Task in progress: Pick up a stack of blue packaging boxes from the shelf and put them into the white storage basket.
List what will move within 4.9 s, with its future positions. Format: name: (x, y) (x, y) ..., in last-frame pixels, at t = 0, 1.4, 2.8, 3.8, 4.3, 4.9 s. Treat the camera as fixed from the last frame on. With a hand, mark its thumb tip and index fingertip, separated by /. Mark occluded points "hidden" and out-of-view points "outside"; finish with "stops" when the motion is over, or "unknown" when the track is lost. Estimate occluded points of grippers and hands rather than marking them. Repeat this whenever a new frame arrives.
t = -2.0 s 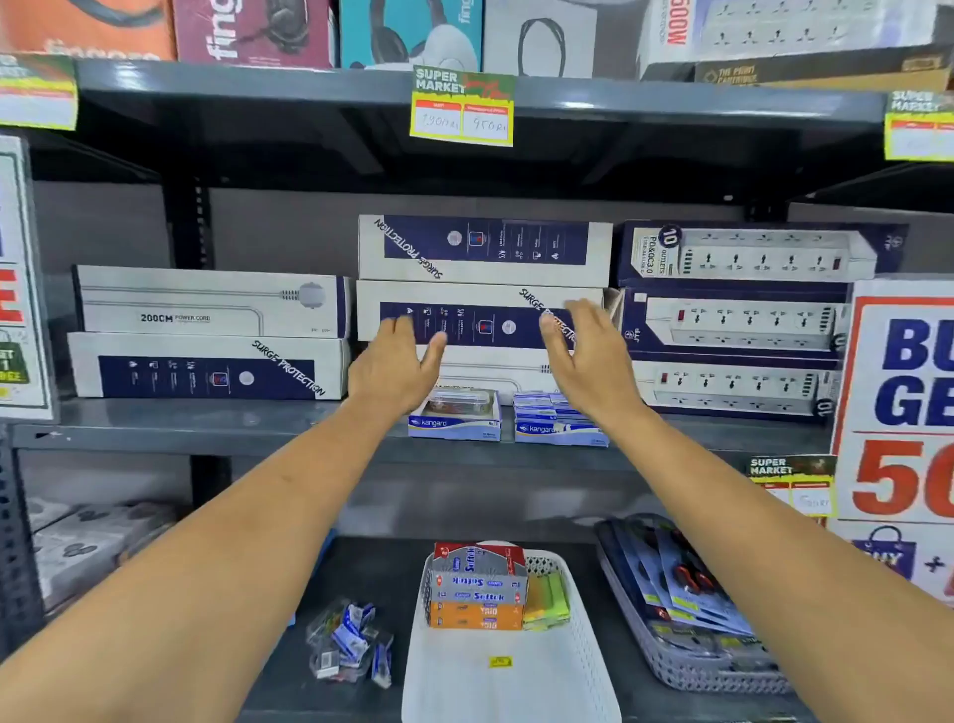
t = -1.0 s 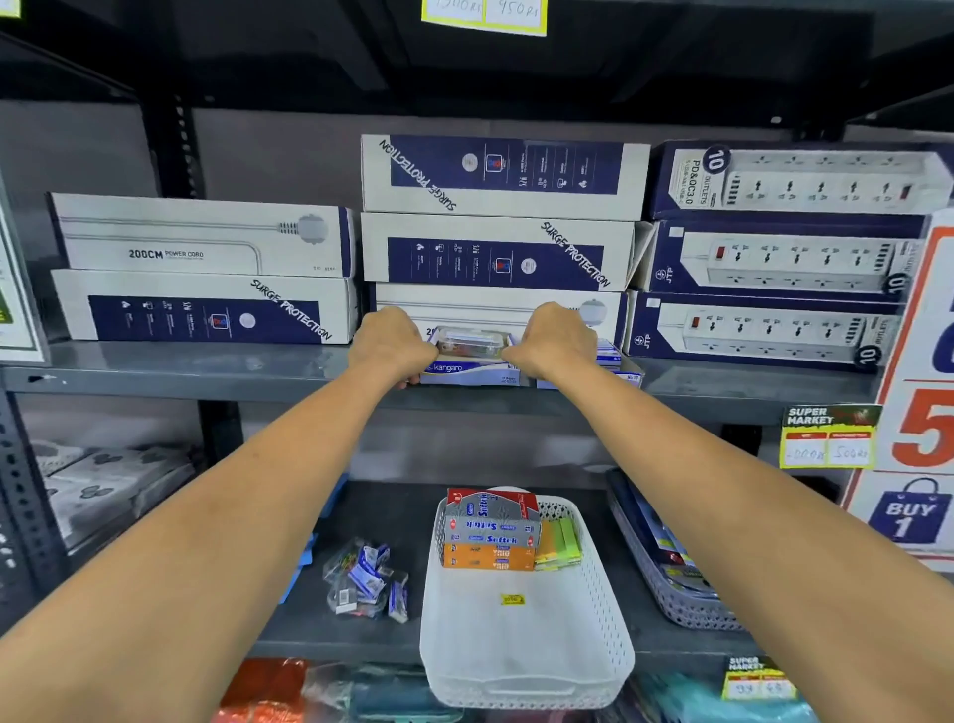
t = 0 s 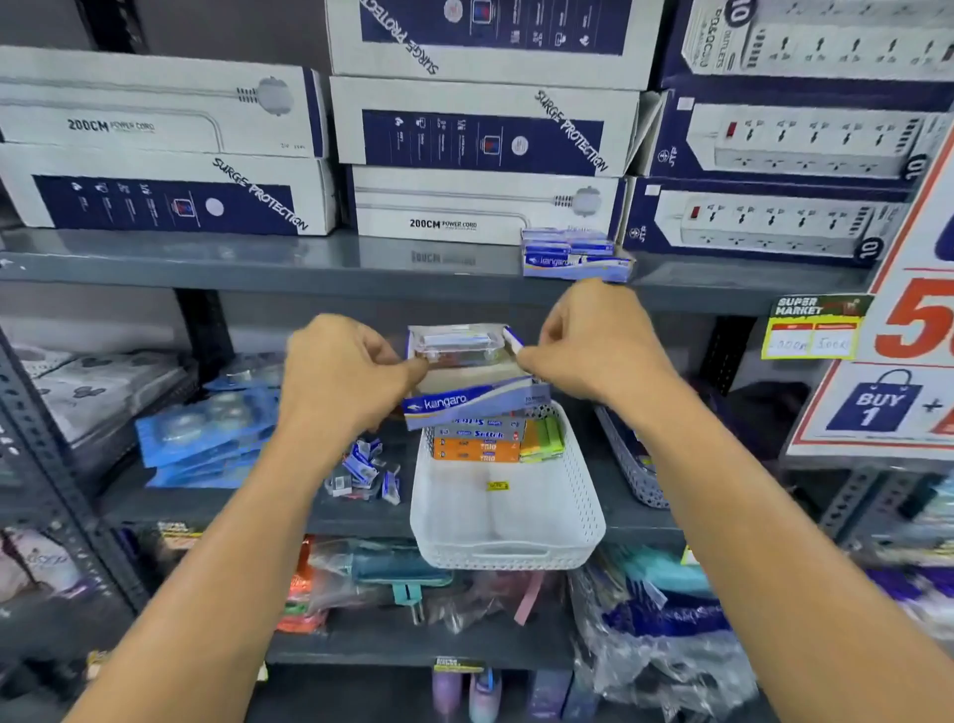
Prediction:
blue Kangaro cardboard tray with a clear case: (468, 376) (465, 509) stops
blue Kangaro carton of staple boxes: (574, 256) (574, 256) (578, 257) (597, 269) (610, 309) (591, 413)
left hand: (417, 364)/(403, 386) (413, 519)/(409, 490) (527, 235)/(523, 248) (533, 262)/(537, 256) (554, 309)/(555, 299) (555, 421)/(553, 393)
right hand: (526, 355)/(548, 366) (509, 531)/(512, 515) (620, 217)/(624, 237) (648, 259)/(641, 259) (683, 295)/(654, 292) (657, 404)/(625, 397)

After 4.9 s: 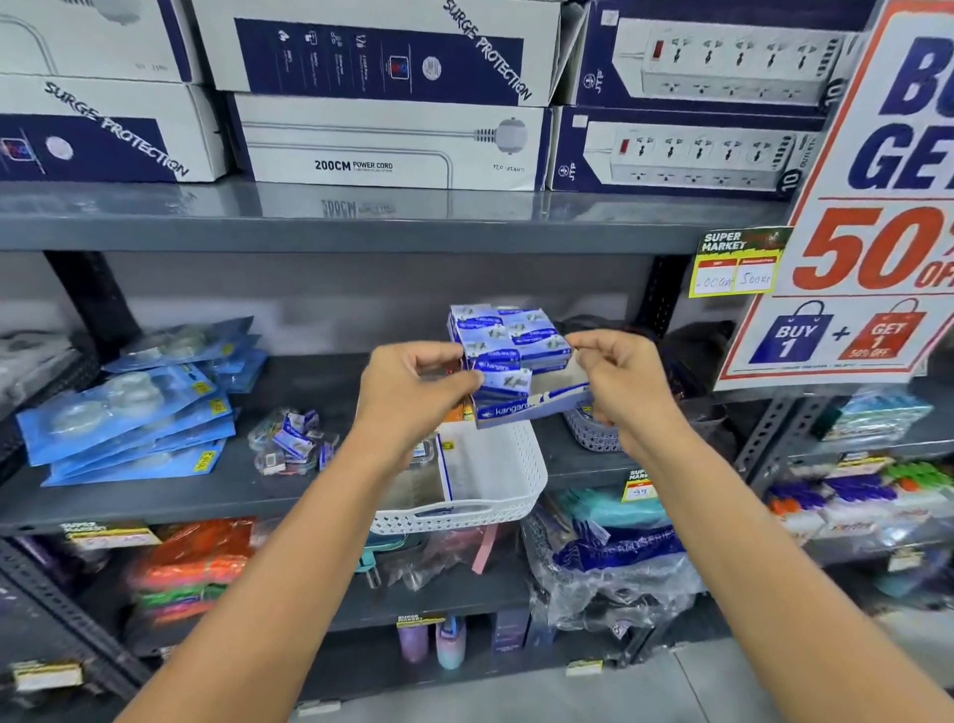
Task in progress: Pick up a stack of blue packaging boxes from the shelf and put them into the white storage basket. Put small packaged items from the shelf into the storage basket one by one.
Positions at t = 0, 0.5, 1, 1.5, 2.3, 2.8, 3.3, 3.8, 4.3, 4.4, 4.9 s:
blue Kangaro carton of staple boxes: (519, 365) (493, 436) (491, 464) (482, 466) (475, 461) (458, 451) (444, 441) stops
left hand: (483, 377)/(479, 347) (461, 447)/(450, 425) (451, 488)/(461, 469) (442, 486)/(453, 471) (372, 472)/(379, 462) (283, 495)/(238, 454) (308, 492)/(247, 434) stops
right hand: (588, 351)/(556, 346) (538, 433)/(528, 421) (537, 460)/(525, 453) (537, 457)/(525, 446) (474, 498)/(490, 481) (458, 464)/(476, 458) (310, 447)/(330, 444) (326, 454)/(329, 443) (285, 444)/(297, 425) (284, 449)/(296, 434) (293, 435)/(296, 419)

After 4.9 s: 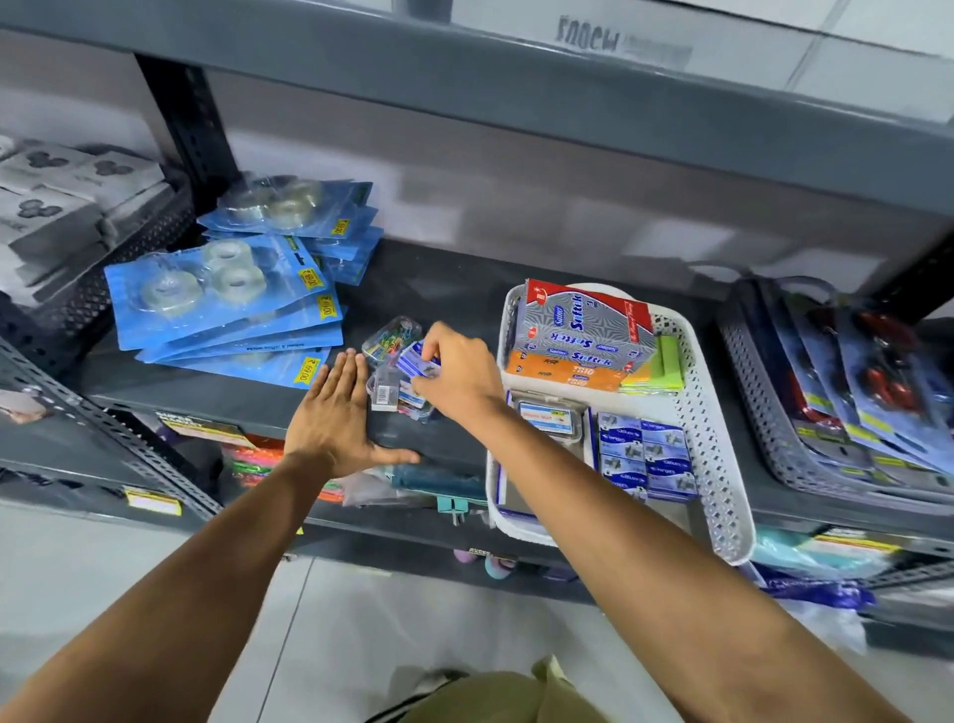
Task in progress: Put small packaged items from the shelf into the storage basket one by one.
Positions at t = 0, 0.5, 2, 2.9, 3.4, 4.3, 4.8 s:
small blue staple box: (417, 362) (614, 418) (673, 491) hidden hidden hidden hidden
left hand: (419, 449)/(358, 352) (440, 462)/(373, 360) stops
right hand: (418, 378)/(424, 358) (611, 445)/(621, 420) (649, 520)/(666, 475) (442, 370)/(433, 364) (427, 357)/(429, 356) (437, 326)/(423, 337) (443, 359)/(434, 346)

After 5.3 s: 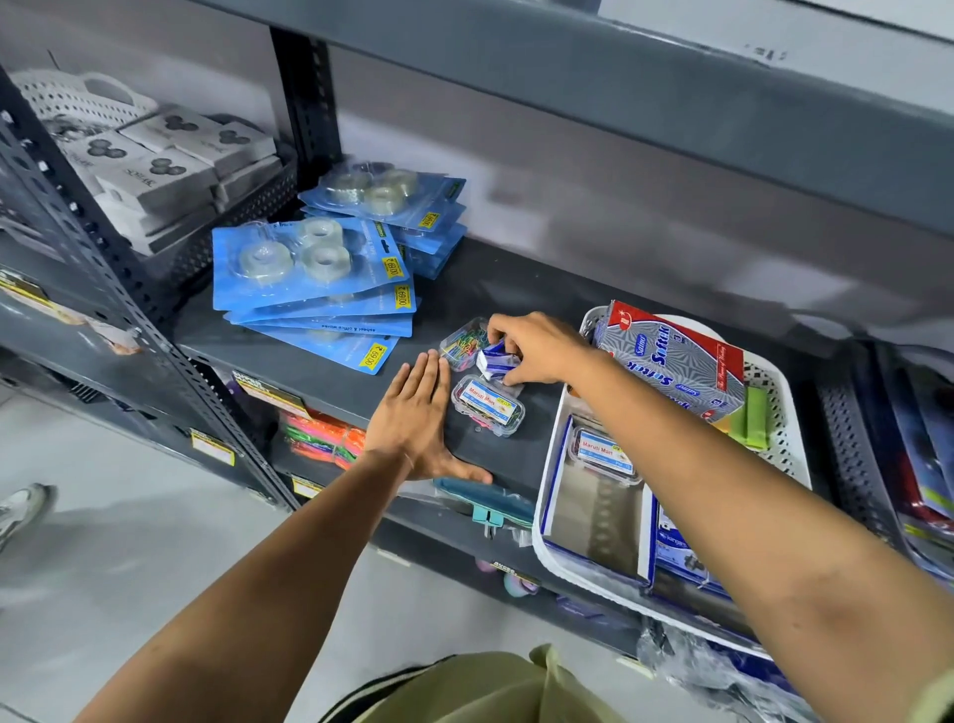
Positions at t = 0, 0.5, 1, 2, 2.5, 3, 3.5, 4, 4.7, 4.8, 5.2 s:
small blue staple box: (498, 361) (497, 366) (559, 392) (692, 584) (681, 585) stops
small blue staple box: hidden hidden (491, 348) (491, 348) (491, 348) (491, 348) (491, 348) (490, 348) (493, 361) (495, 360) (502, 377)
right hand: (507, 383)/(498, 349) (507, 392)/(495, 360) (558, 421)/(557, 381) (715, 611)/(710, 559) (689, 583)/(721, 574) (694, 587)/(719, 580) (641, 446)/(672, 453) (519, 362)/(490, 335) (499, 355)/(501, 348) (508, 352)/(498, 349) (515, 367)/(505, 371)

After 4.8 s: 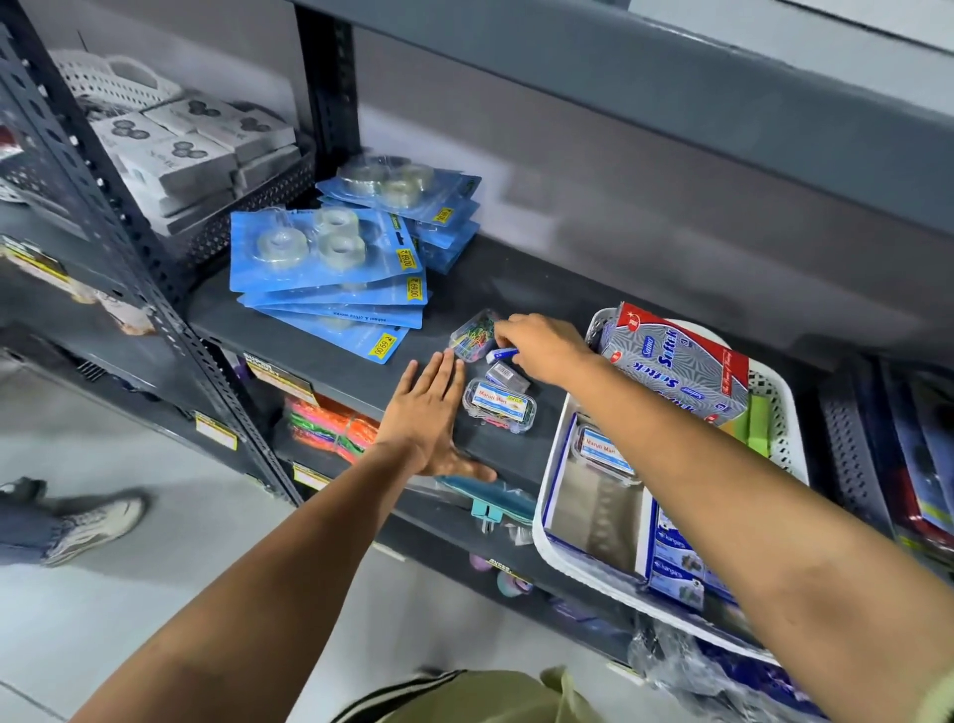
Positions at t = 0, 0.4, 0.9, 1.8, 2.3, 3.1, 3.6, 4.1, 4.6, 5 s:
small blue staple box: (502, 356) (508, 374) (507, 375) (506, 374) (567, 360) (749, 602) (735, 602) (725, 601) (725, 607) (732, 613)
left hand: (501, 472)/(462, 353) (500, 474)/(460, 355) (498, 474)/(460, 356) (499, 473)/(456, 355) (507, 486)/(468, 368) (535, 488)/(481, 376) stops
right hand: (516, 349)/(507, 344) (522, 364)/(512, 367) (506, 373)/(516, 368) (513, 392)/(522, 370) (566, 382)/(570, 360) (753, 632)/(739, 569) (750, 625)/(722, 566) (746, 616)/(735, 577) (729, 615)/(719, 579) (712, 544)/(716, 533)

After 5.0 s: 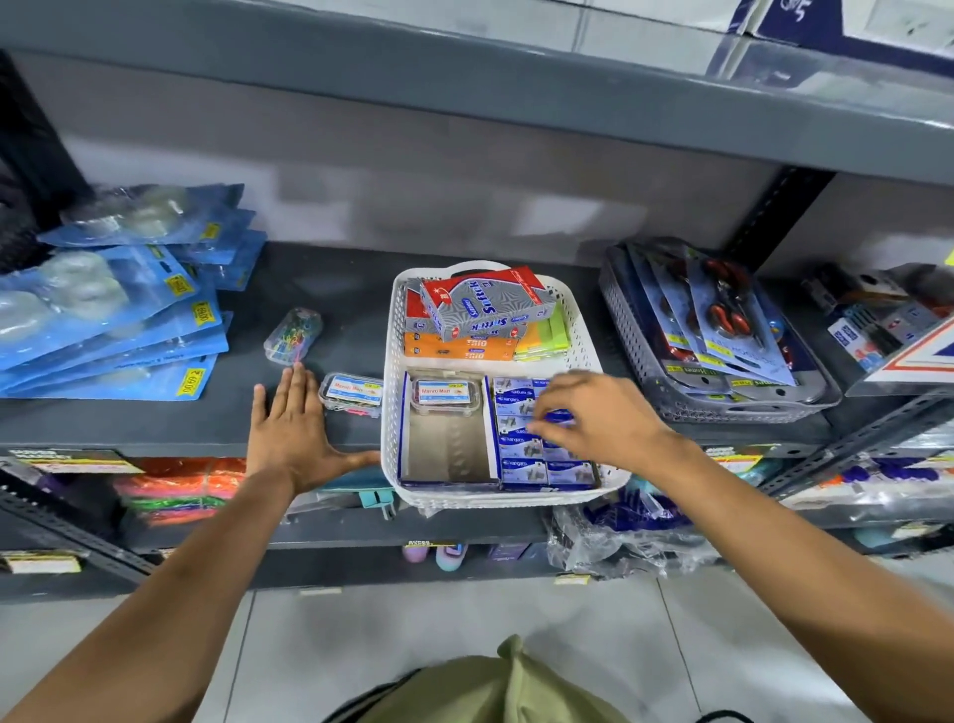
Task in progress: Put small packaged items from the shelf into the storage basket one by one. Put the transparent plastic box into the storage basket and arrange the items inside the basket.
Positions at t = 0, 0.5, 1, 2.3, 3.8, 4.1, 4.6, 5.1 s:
grey and red glue stick box: (486, 303) (470, 305) (446, 293) (458, 297) stops
transparent plastic box of clips with a label: (353, 394) (353, 394) (353, 394) (334, 385) (437, 424) (432, 420) (424, 421) (433, 419)
left hand: (382, 446)/(309, 367) (384, 443)/(307, 365) (382, 442)/(303, 362) (370, 447)/(284, 367) stops
right hand: (526, 425)/(531, 416) (484, 338)/(460, 255) (445, 319)/(439, 269) (329, 405)/(331, 362) (442, 441)/(432, 408) (446, 430)/(428, 403) (452, 453)/(429, 427) (324, 344)/(338, 336)

